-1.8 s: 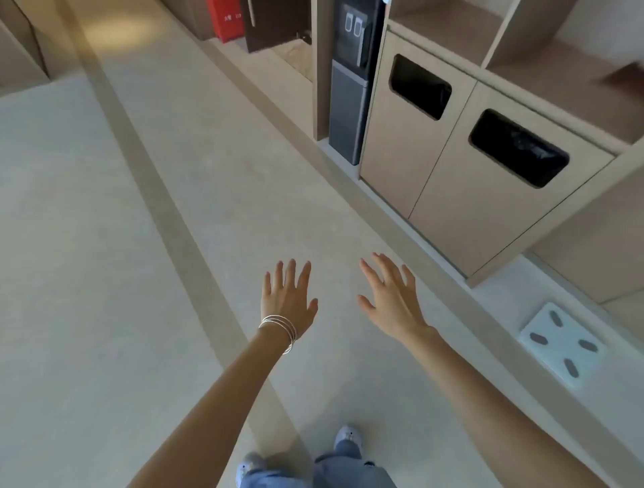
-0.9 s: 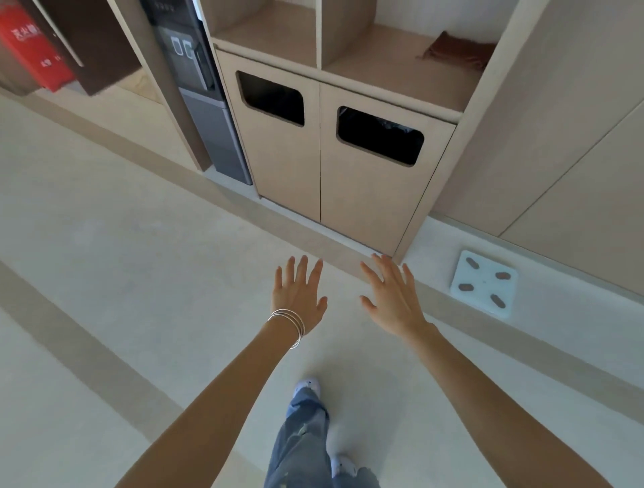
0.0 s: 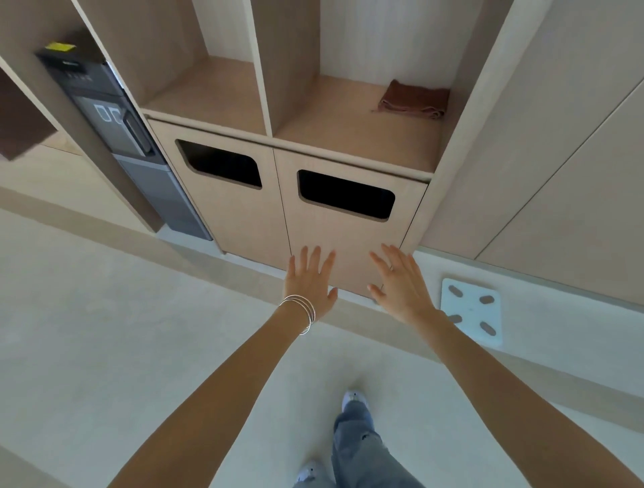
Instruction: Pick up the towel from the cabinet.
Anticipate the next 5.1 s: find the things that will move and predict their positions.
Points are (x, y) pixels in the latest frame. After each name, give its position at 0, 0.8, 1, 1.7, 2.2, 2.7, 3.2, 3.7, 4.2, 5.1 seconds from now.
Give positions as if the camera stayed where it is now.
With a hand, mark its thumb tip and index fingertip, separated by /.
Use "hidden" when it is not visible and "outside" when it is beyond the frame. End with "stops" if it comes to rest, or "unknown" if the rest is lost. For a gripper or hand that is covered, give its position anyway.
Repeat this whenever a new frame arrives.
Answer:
brown towel: (414, 100) (414, 100) (414, 100) (414, 100) (414, 100) (414, 96) (399, 109) (375, 136) (364, 146) (358, 145)
left hand: (335, 284)/(332, 246) (351, 190)/(349, 157) (350, 173)/(351, 143) (374, 138)/(376, 114) (385, 122)/(387, 100) (393, 116)/(393, 101) (378, 133)/(377, 117) (346, 168)/(349, 145) (348, 159)/(351, 148) (338, 156)/(336, 140)
right hand: (368, 280)/(373, 247) (386, 186)/(389, 161) (383, 170)/(386, 147) (399, 133)/(408, 112) (408, 120)/(418, 103) (409, 117)/(418, 105) (399, 132)/(404, 120) (375, 167)/(380, 150) (391, 144)/(383, 136) (360, 160)/(355, 134)

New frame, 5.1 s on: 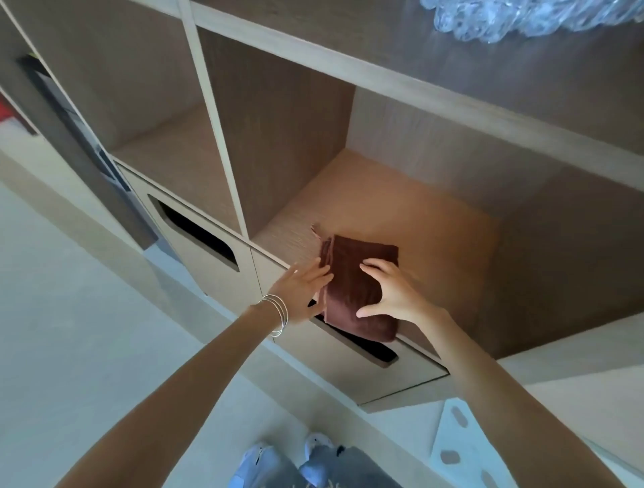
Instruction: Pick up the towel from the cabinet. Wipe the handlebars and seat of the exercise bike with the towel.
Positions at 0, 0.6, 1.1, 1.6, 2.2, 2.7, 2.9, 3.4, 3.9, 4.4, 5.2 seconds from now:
brown towel: (359, 286) (327, 306) (177, 396) outside hidden hidden hidden hidden hidden hidden hidden
left hand: (326, 299)/(332, 269) (310, 311)/(308, 289) (169, 406)/(161, 389) outside unknown
right hand: (357, 311)/(361, 264) (331, 310)/(329, 276) (194, 398)/(178, 369) outside unknown

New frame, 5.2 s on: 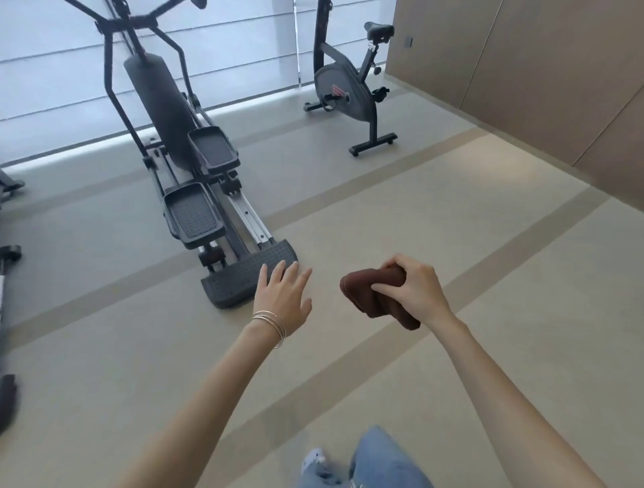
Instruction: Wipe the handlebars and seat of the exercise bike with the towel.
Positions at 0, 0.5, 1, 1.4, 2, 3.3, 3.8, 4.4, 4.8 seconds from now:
brown towel: (377, 292) (385, 203) (393, 146) (377, 99) (367, 62) (339, 11) outside outside outside
left hand: (311, 295)/(308, 264) (336, 221)/(335, 201) (355, 160)/(352, 145) (344, 111)/(342, 99) (340, 79)/(338, 69) (320, 22)/(320, 13) outside outside outside
right hand: (377, 288)/(383, 276) (384, 199)/(388, 191) (391, 141)/(395, 136) (375, 96)/(378, 90) (366, 60)/(369, 55) (338, 9)/(339, 3) outside outside outside

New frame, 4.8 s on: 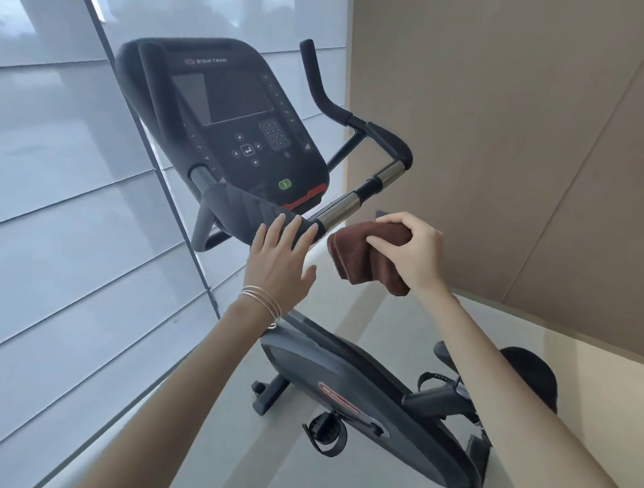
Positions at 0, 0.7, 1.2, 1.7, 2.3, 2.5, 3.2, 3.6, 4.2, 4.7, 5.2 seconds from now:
brown towel: (368, 254) (346, 230) (341, 232) (366, 210) (338, 193) (339, 194) (332, 203) (323, 206) (343, 200) (335, 205) (335, 205)
left hand: (317, 261)/(314, 220) (310, 230)/(295, 215) (310, 230)/(293, 213) (309, 232)/(294, 213) (301, 219)/(286, 212) stops
right hand: (371, 237)/(378, 222) (342, 207)/(351, 197) (331, 209)/(341, 197) (361, 187)/(369, 180) (332, 205)/(339, 189) (349, 182)/(338, 188) (340, 185)/(326, 190) (325, 202)/(315, 202) (342, 232)/(333, 191) (334, 235)/(329, 194) (339, 230)/(332, 197)

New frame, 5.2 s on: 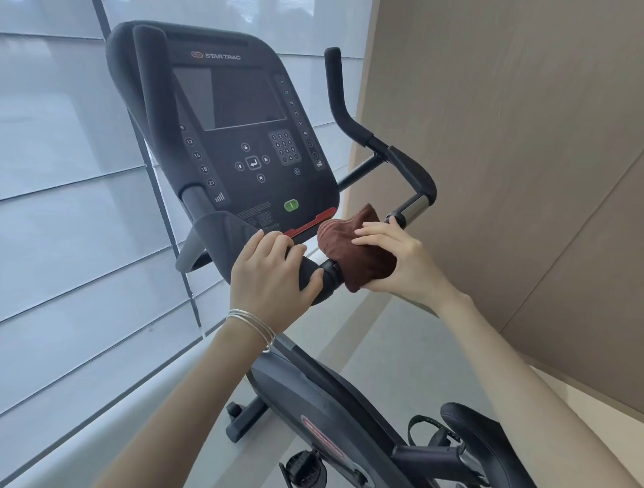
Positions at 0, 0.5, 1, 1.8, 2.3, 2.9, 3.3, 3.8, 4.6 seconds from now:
brown towel: (356, 250) (345, 253) (354, 249) (366, 321) (361, 285) (355, 301) (346, 307) (402, 255) (424, 222)
left hand: (315, 264)/(297, 257) (317, 265)/(295, 261) (317, 264)/(297, 258) (317, 262)/(294, 260) (314, 261)/(297, 254) (313, 260)/(297, 253) (314, 261)/(297, 259) (337, 266)/(325, 259) (375, 254)/(366, 237)
right hand: (357, 280)/(353, 240) (335, 264)/(338, 244) (361, 274)/(356, 230) (381, 311)/(386, 286) (369, 272)/(384, 259) (355, 278)/(363, 266) (359, 281)/(369, 268) (417, 229)/(427, 220) (418, 218)/(422, 194)

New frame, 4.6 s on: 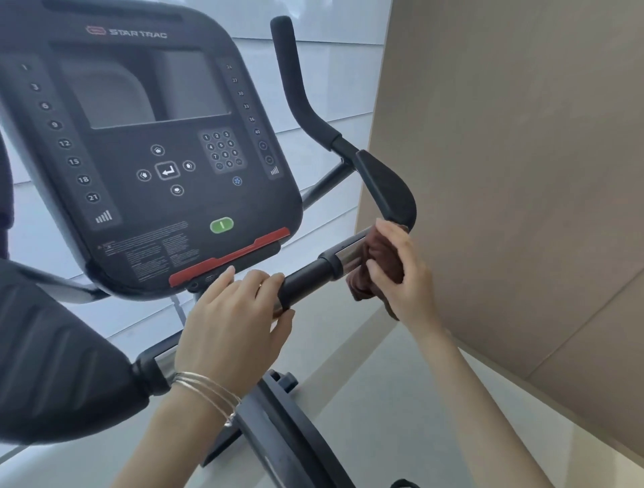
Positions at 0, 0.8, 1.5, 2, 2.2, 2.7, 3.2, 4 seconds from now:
brown towel: (376, 267) (373, 271) (344, 266) (356, 268) (377, 267) (341, 309) (354, 304) (375, 233)
right hand: (369, 260)/(376, 225) (359, 248)/(360, 223) (323, 248)/(323, 226) (342, 254)/(343, 224) (377, 254)/(384, 231) (338, 283)/(361, 274) (355, 275)/(373, 263) (362, 220)/(365, 203)

